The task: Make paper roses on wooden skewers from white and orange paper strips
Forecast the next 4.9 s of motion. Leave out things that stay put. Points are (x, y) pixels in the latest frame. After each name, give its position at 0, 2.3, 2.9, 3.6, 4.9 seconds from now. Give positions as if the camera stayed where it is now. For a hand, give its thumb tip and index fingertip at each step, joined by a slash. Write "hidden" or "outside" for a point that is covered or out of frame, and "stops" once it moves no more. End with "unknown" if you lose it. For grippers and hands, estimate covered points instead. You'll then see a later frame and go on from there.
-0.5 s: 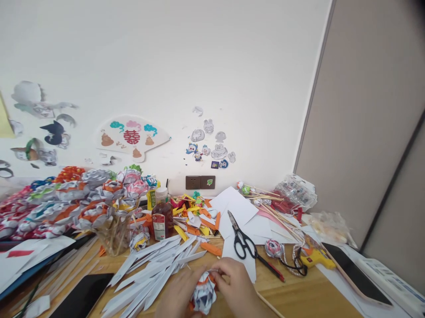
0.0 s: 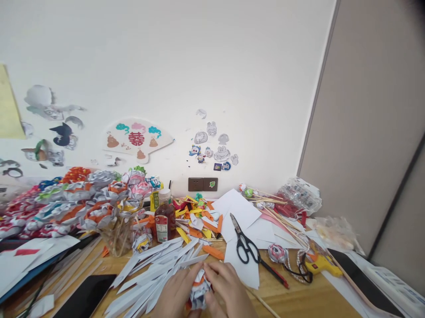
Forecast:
white and orange paper rose: (200, 292) (210, 302) (209, 316) (211, 295) (200, 289)
left hand: (187, 298)/(203, 264) (207, 283)/(206, 288) (208, 300)/(200, 302) unknown
right hand: (205, 295)/(199, 267) (206, 285)/(209, 282) (202, 302)/(209, 300) (211, 273)/(220, 279) (213, 274)/(201, 269)

